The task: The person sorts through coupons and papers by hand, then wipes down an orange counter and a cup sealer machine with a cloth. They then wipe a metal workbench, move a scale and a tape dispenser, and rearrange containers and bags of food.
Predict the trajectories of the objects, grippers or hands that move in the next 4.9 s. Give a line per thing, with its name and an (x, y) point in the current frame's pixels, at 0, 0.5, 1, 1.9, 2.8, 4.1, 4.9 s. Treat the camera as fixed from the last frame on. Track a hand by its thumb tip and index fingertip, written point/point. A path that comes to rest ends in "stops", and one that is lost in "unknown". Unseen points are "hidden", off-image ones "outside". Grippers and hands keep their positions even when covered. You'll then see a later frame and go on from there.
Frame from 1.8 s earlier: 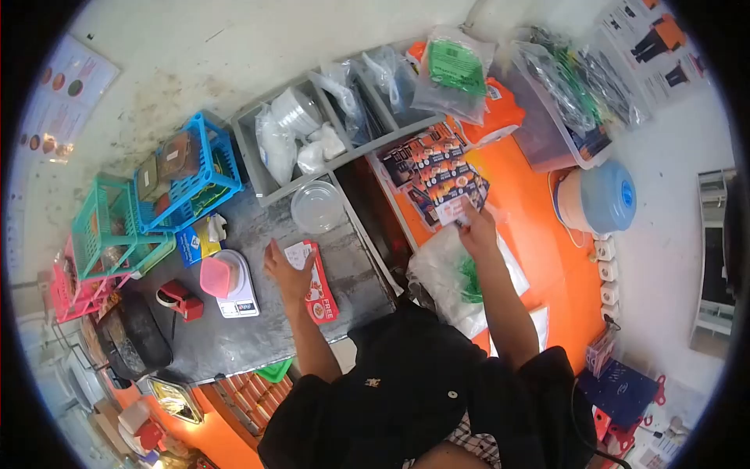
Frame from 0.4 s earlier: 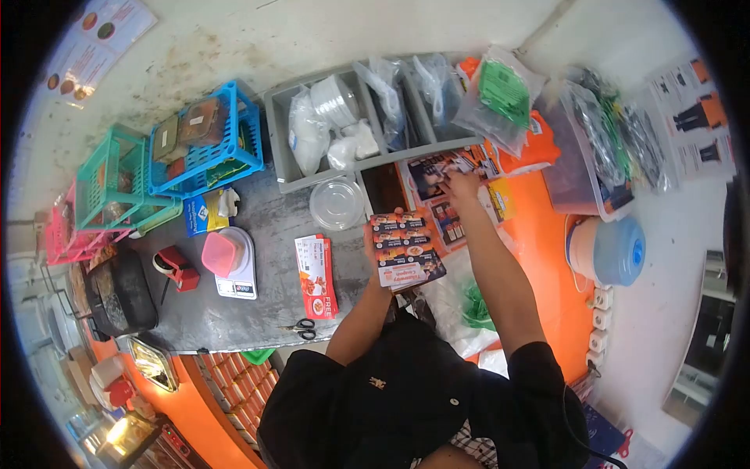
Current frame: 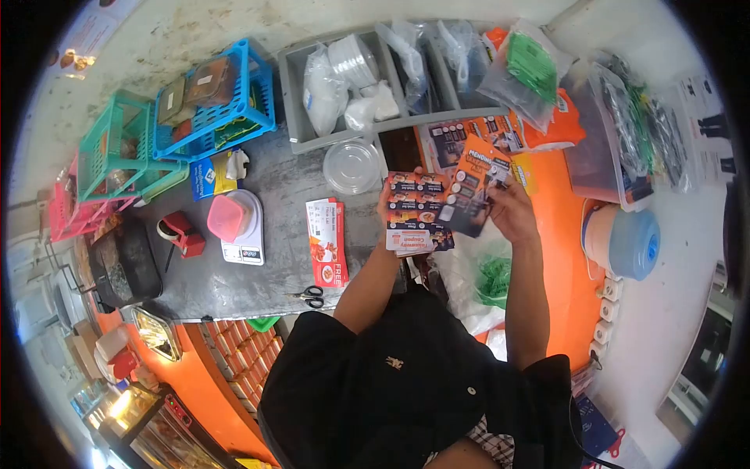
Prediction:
stack of dark takeaway coupons: (418, 213) (436, 221) (418, 246) (385, 233) (394, 253) (344, 224) (355, 199)
orange and black flyers: (475, 185) (503, 212) (491, 237) (419, 228) (465, 240) (480, 147) (472, 138)
left hand: (389, 180)/(423, 172) (416, 197)/(442, 167) (402, 207)/(438, 207) (377, 241)/(379, 183) (373, 236)/(399, 196) (313, 212)/(334, 180) (321, 190)/(339, 158)
right hand: (492, 192)/(487, 175) (515, 233)/(524, 218) (509, 244)/(509, 231) (454, 232)/(444, 228) (479, 263)/(478, 256) (510, 145)/(512, 143) (470, 146)/(497, 136)

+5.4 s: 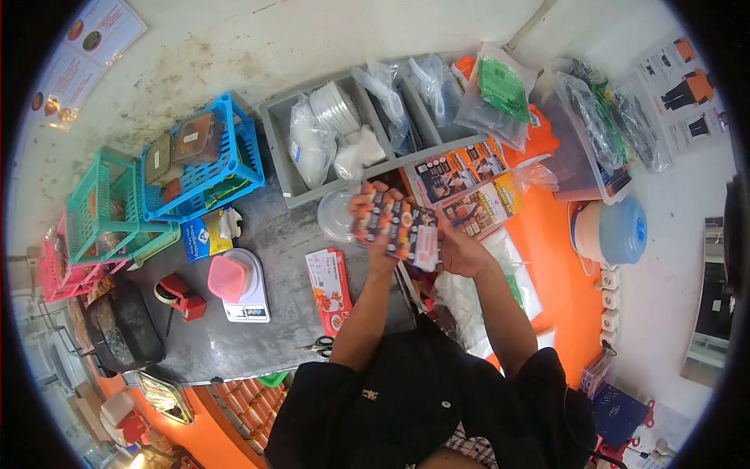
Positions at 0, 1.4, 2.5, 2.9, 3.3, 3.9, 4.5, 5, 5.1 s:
stack of dark takeaway coupons: (398, 229) (446, 174) (446, 173) (452, 168) stops
stack of red and white vouchers: (329, 290) (329, 290) (329, 290) (329, 290) (332, 296) (361, 311) (400, 300) (498, 284) (511, 269)
left hand: (390, 236)/(375, 193) (443, 204)/(432, 183) (432, 185)/(412, 176) (360, 255)/(315, 250) (348, 291)/(311, 289) (381, 299)/(347, 290) (405, 283)/(378, 262) (484, 279)/(472, 240) (495, 267)/(484, 225)
right hand: (439, 217)/(425, 220) (469, 192)/(472, 142) (468, 178)/(476, 156) (449, 228)/(455, 213) (377, 315)/(374, 297) (379, 322)/(384, 294) (403, 314)/(409, 287) (500, 256)/(502, 238) (512, 239)/(513, 227)

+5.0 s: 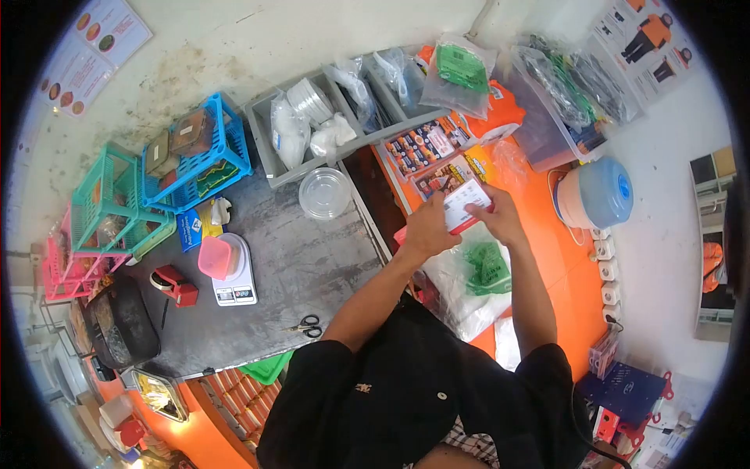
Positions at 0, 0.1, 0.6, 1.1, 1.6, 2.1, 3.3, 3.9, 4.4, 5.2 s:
stack of dark takeaway coupons: (422, 147) (422, 147) (422, 147) (422, 147) (422, 147) (422, 147) (422, 147) (422, 147) (423, 146) (494, 161)
orange and black flyers: (456, 130) (456, 130) (456, 130) (456, 130) (456, 130) (456, 130) (456, 130) (456, 130) (454, 132) (522, 150)
stack of red and white vouchers: (451, 211) (461, 194) (460, 173) (458, 163) (509, 171) (509, 171) (523, 176) (528, 195) stops
clear plastic tray of vouchers: (451, 181) (451, 181) (451, 181) (451, 181) (451, 181) (451, 181) (515, 176) (522, 197) stops
clear plastic tray of dark coupons: (428, 147) (428, 147) (428, 147) (428, 147) (428, 147) (428, 147) (428, 147) (428, 147) (424, 145) (499, 160)
single red and white voucher: hidden hidden hidden hidden hidden hidden (464, 234) (462, 268) (383, 217) (456, 224)
crumpled clear plastic wrapper: (510, 161) (510, 161) (510, 161) (510, 161) (510, 161) (452, 196) hidden hidden hidden (503, 246)
left hand: (457, 238)/(440, 200) (466, 224)/(448, 181) (429, 207)/(418, 206) (438, 185)/(430, 153) (440, 188)/(436, 158) (485, 211)/(475, 179) (487, 178)/(477, 181) (503, 209)/(494, 213) (407, 154)/(391, 165) (476, 169)/(463, 178)
right hand: (467, 208)/(468, 192) (478, 192)/(478, 182) (487, 172)/(487, 166) (474, 173)/(484, 162) (476, 174)/(494, 158) (471, 214)/(471, 205) (536, 177)/(540, 173) (538, 192)/(541, 188) (511, 209)/(524, 216) (510, 212)/(524, 217)

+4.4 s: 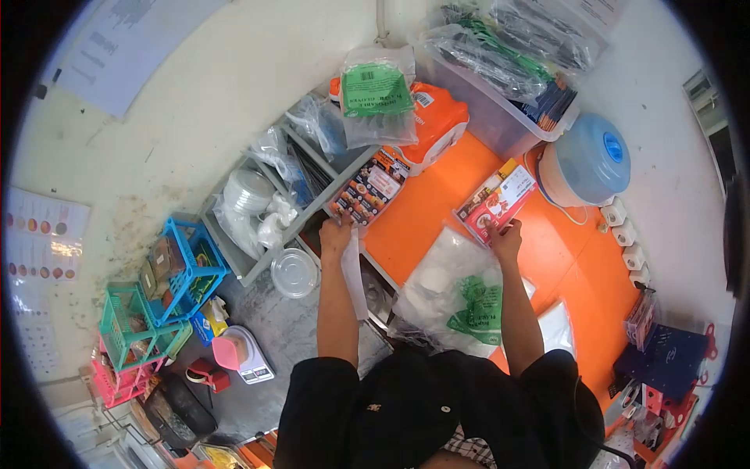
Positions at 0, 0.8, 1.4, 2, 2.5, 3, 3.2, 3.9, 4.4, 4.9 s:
stack of dark takeaway coupons: (368, 191) (452, 173) (459, 165) stops
orange and black flyers: (393, 164) (479, 148) (483, 138) stops
clear plastic tray of dark coupons: (369, 190) (457, 170) (463, 161) (463, 168) stops
single red and white voucher: (354, 276) (433, 254) (451, 243) (405, 294) (508, 193) (498, 196) stops
crumpled clear plastic wrapper: hidden (497, 252) (505, 242) (383, 219) (348, 312) (360, 295) (373, 292) hidden hidden (483, 400)
clear bag with green print: (476, 308) (476, 308) (476, 308) (476, 308) (476, 308) (476, 308) (476, 308) (464, 300) (517, 369) (494, 421)
left hand: (351, 210)/(343, 223) (433, 193)/(424, 205) (443, 182)/(432, 196) (354, 207)/(373, 216) (325, 283)/(338, 286) (348, 302)/(343, 286) (361, 297)/(359, 287) (460, 308)/(453, 273) (464, 312)/(470, 294) (575, 289)/(583, 282)
right hand: (487, 221)/(506, 220) (486, 224)/(505, 222) (493, 213)/(508, 213) (402, 312)/(402, 295) (516, 196)/(520, 195) (498, 208)/(517, 202) (438, 283)/(442, 270) (463, 295)/(474, 291) (517, 362)/(520, 363) (498, 415)/(501, 404)

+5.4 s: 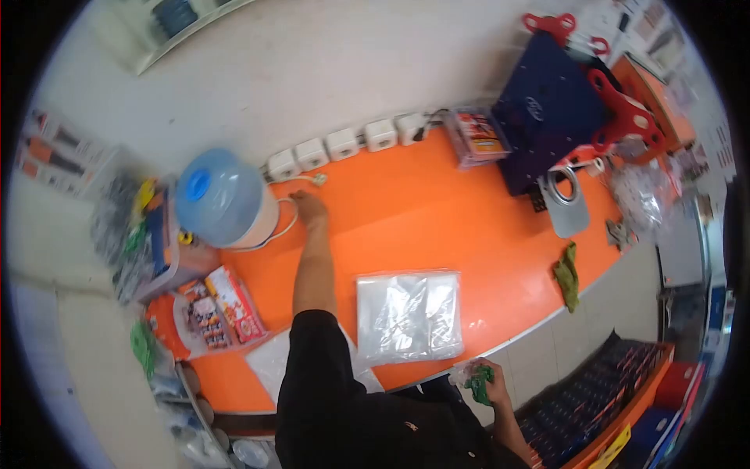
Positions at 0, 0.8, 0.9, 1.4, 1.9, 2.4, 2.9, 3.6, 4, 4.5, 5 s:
clear bag with green print: (479, 382) (627, 275) (663, 254) (645, 213) hidden hidden hidden hidden hidden hidden hidden
large pack of clear plastic bags: (281, 366) (281, 366) (281, 366) (281, 366) (281, 366) (281, 366) (281, 366) (281, 366) (311, 373) (309, 393) (301, 398)
small pack of clear plastic bags: (409, 317) (409, 317) (409, 317) (409, 317) (409, 317) (409, 317) (409, 317) (409, 317) (408, 319) (397, 386) (310, 392)
left hand: (308, 199)/(300, 191) (605, 261)/(603, 264) (645, 245)/(643, 248) (654, 209)/(648, 187) (663, 243)/(669, 233) (462, 416)/(461, 413) (436, 411)/(432, 414) (417, 427)/(421, 426) (324, 391)/(331, 404) (333, 408)/(334, 409) (317, 422)/(310, 408)
right hand: (475, 375)/(472, 373) (645, 256)/(642, 258) (678, 235)/(677, 236) (655, 207)/(655, 213) (657, 222)/(657, 219) (561, 299)/(557, 307) (493, 185)/(488, 194) (459, 190)/(453, 186) (421, 317)/(421, 273) (418, 381)/(398, 369) (313, 364)/(283, 329)

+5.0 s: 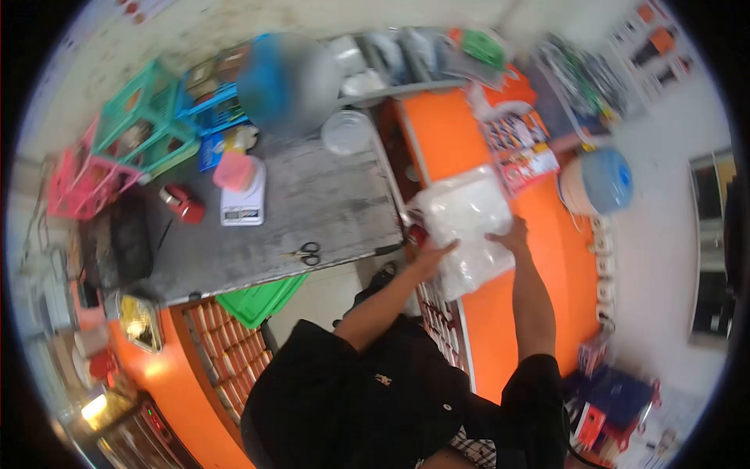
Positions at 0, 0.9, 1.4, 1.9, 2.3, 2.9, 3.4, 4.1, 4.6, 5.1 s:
large pack of clear plastic bags: (459, 223) (350, 219) (324, 204) (372, 216) (383, 231) stops
small pack of clear plastic bags: (471, 234) (360, 217) (335, 202) (373, 219) (381, 232) stops
round clear plastic lid: (346, 132) (346, 132) (375, 133) hidden hidden hidden hidden hidden hidden hidden
green cloth: (503, 430) (503, 430) (503, 430) (503, 430) (503, 430) (498, 375) (511, 405) (558, 333) (577, 257) (582, 238)
left hand: (457, 244)/(450, 231) (333, 149)/(297, 146) (363, 144)/(344, 133) (371, 217)/(344, 193) (365, 199)/(340, 167) (491, 273)/(490, 262) (494, 271)/(494, 257) (485, 258)/(489, 246) stops
right hand: (487, 238)/(516, 213) (379, 235)/(409, 206) (372, 157)/(381, 135) (376, 100)/(383, 84) (509, 361)/(516, 361) (499, 377)/(510, 375) (519, 394)/(526, 399) (559, 324)/(562, 327) (575, 247)/(584, 246) (582, 226)/(588, 225)

